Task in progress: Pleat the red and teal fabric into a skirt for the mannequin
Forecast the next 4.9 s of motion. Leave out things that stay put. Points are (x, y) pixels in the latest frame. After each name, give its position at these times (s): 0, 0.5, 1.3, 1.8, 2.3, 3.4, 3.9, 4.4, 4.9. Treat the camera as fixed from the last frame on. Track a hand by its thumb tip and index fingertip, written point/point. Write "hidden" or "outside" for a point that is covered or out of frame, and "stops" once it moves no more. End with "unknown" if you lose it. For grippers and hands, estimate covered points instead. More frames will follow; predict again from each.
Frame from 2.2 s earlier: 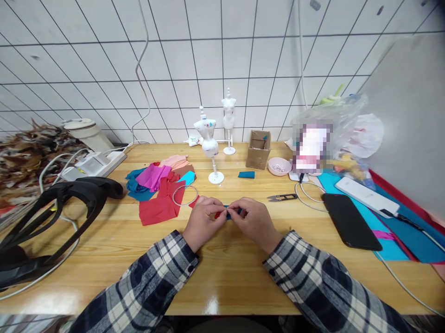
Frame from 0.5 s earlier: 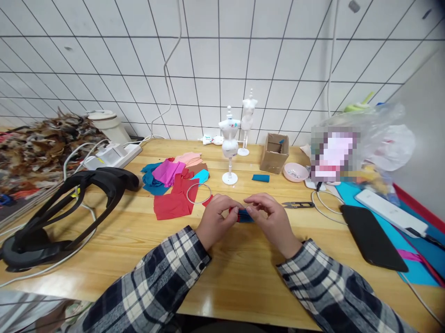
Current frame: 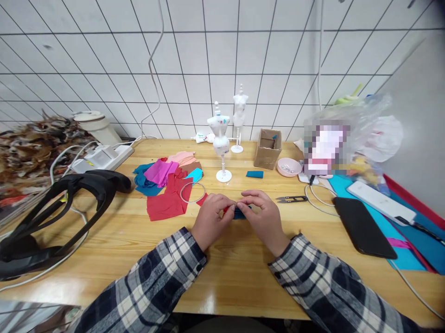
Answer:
red and teal pleated fabric: (237, 213) (238, 212) (242, 208) (241, 208) (241, 206) (242, 206) (240, 203) (242, 212) (243, 212)
left hand: (235, 206)/(238, 209) (235, 210)/(242, 208) (245, 213)/(245, 204) (246, 211)/(245, 206) (243, 206)/(242, 207) (249, 206)/(245, 206) (244, 204)/(243, 205) (245, 212)/(245, 212) (245, 212)/(246, 210)
right hand: (241, 203)/(238, 204) (240, 202)/(237, 202) (252, 212)/(255, 180) (252, 209)/(257, 178) (253, 209)/(249, 201) (252, 209)/(246, 208) (257, 206)/(248, 197) (249, 212)/(247, 212) (252, 211)/(251, 213)

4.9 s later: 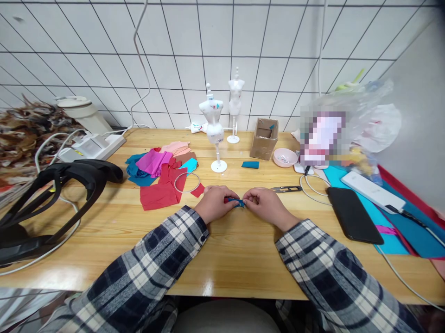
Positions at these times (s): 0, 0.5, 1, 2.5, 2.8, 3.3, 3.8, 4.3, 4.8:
red and teal pleated fabric: (237, 202) (237, 202) (239, 203) (239, 205) (239, 205) (241, 207) (227, 188) (231, 194) (230, 190)
left hand: (238, 202)/(239, 200) (240, 202)/(239, 202) (236, 201)/(237, 201) (233, 204)/(237, 205) (231, 204)/(238, 206) (238, 209)/(235, 210) (229, 185)/(230, 186) (231, 188)/(228, 183) (226, 183)/(227, 187)
right hand: (246, 201)/(244, 203) (244, 202)/(241, 200) (246, 201)/(242, 198) (249, 204)/(246, 205) (250, 205)/(246, 207) (247, 211)/(251, 216) (242, 181)/(236, 170) (234, 189)/(233, 186) (236, 187)/(238, 182)

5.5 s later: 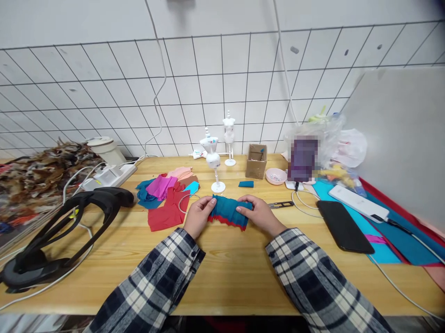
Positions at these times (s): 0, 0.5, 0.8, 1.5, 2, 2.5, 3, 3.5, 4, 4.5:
red and teal pleated fabric: (229, 212) (227, 203) (229, 201) (230, 207) (238, 219) (239, 220) (237, 218) (239, 219) (237, 217) (232, 216)
left hand: (217, 200)/(218, 203) (218, 203)/(219, 201) (213, 209)/(220, 215) (221, 214)/(226, 214) (230, 221)/(237, 219) (238, 220)/(241, 216) (238, 223)/(238, 219) (238, 222)/(236, 220) (236, 216)/(234, 215) (190, 211)/(189, 209)
right hand: (237, 209)/(237, 203) (243, 205)/(239, 204) (249, 206)/(241, 209) (247, 208)/(238, 208) (268, 206)/(255, 192) (248, 218)/(245, 218) (248, 225)/(245, 218) (251, 218)/(248, 220) (253, 207)/(251, 207) (253, 204)/(251, 206)

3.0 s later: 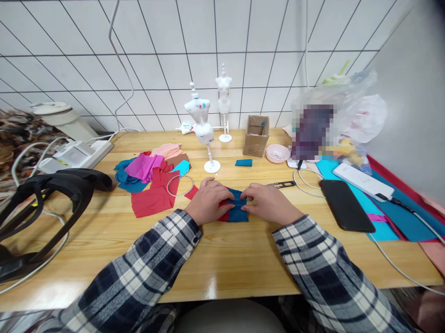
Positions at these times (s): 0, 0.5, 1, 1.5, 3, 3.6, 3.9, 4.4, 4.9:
thin white tape roll: (180, 186) (180, 186) (180, 186) (179, 186) (213, 189) (215, 195) (213, 194) (175, 173) (175, 184)
left hand: (234, 206)/(234, 202) (234, 205)/(232, 203) (232, 200)/(229, 197) (179, 194)/(179, 191) (222, 204)/(221, 206) (219, 203)/(218, 206) (215, 201)/(213, 206) (181, 177)/(178, 179) (202, 185)/(205, 187)
right hand: (245, 207)/(242, 201) (248, 200)/(245, 202) (251, 188)/(249, 189) (252, 186)/(248, 188) (227, 203)/(228, 201) (229, 200)/(227, 203) (225, 202)/(224, 205) (235, 198)/(231, 202) (233, 199)/(237, 203)

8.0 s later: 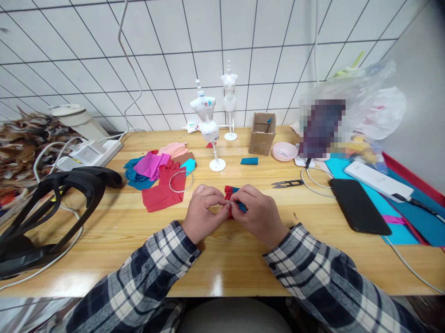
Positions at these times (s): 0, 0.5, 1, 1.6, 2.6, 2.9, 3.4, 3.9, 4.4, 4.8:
short white tape strip: (230, 203) (229, 200) (230, 202) (232, 201) (230, 200) (227, 199) (226, 205) (228, 197) (224, 199) (221, 200)
left hand: (230, 204)/(229, 208) (230, 201)/(229, 205) (229, 204)/(230, 207) (230, 204)/(232, 206) (230, 202)/(229, 205) (228, 200)/(227, 204) (218, 200)/(225, 208) (224, 199)/(228, 198) (224, 198)/(224, 202) (216, 199)/(219, 204)
right hand: (234, 203)/(232, 205) (234, 203)/(230, 202) (235, 203)/(235, 206) (234, 201)/(237, 204) (234, 201)/(232, 203) (232, 202)/(227, 201) (231, 205)/(224, 203) (235, 199)/(229, 194) (233, 203)/(222, 197) (230, 207)/(217, 200)

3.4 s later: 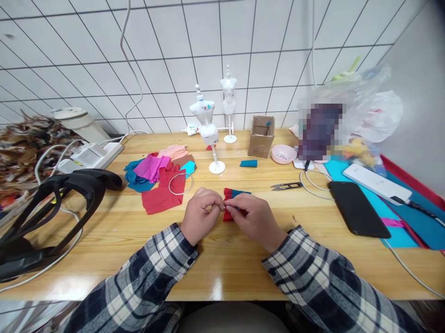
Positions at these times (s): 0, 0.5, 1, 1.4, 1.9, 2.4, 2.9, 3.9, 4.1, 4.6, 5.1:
left hand: (218, 202)/(224, 210) (223, 201)/(227, 200) (223, 200)/(223, 205) (215, 202)/(219, 206) (215, 201)/(218, 205) (216, 200)/(221, 203) (223, 206)/(225, 209) (225, 205)/(225, 209) (225, 205)/(225, 210) (225, 206)/(225, 210) (223, 202)/(225, 206)
right hand: (230, 207)/(223, 206) (234, 201)/(229, 197) (232, 205)/(221, 199) (229, 209)/(216, 202) (228, 212)/(215, 201) (228, 209)/(218, 200) (231, 205)/(226, 205) (232, 204)/(228, 201) (231, 205)/(229, 204) (231, 205)/(229, 207) (232, 204)/(224, 203)

